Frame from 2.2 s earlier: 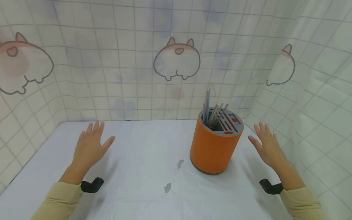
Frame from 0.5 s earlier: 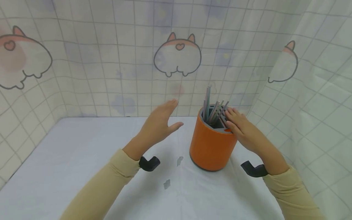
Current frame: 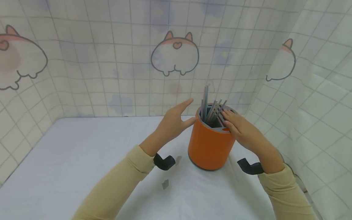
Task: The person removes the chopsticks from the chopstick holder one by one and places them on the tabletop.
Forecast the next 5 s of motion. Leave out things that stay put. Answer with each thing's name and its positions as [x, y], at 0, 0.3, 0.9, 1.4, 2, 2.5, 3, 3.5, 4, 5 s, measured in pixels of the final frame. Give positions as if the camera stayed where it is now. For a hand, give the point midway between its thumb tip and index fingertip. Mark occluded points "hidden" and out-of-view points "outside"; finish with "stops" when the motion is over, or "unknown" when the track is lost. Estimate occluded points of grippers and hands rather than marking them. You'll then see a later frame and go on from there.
purple chopstick: hidden [201, 109] [202, 107] [195, 94] [175, 98] [177, 138] [179, 159] [177, 169] [177, 173] [177, 173]
left hand: [194, 110] [201, 111] [203, 107] [192, 82] [170, 81] [176, 114] [179, 132] [178, 144] [177, 148] [185, 119]

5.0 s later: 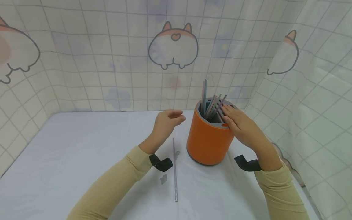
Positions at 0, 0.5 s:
left hand: [183, 115] [200, 104]

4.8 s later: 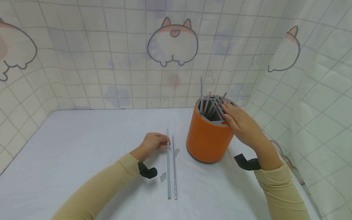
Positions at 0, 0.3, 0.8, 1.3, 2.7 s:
left hand: [169, 137] [168, 139] [168, 141] [168, 131] [202, 96]

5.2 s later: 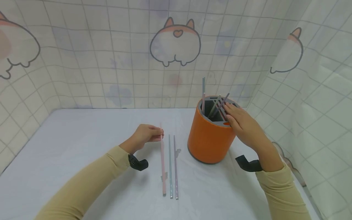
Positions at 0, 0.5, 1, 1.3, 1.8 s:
pink chopstick: [163, 159] [163, 166] stops
left hand: [163, 131] [164, 139] [163, 139] [168, 125] [187, 106]

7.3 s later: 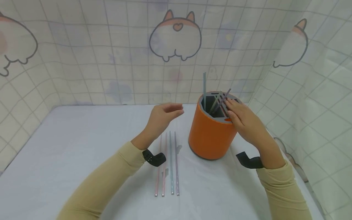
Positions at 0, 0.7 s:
left hand: [181, 109] [209, 101]

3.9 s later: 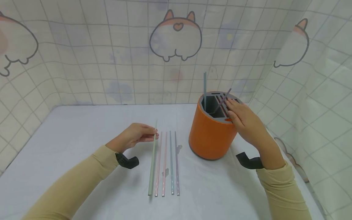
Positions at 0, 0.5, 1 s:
left hand: [157, 131] [156, 135] [157, 138]

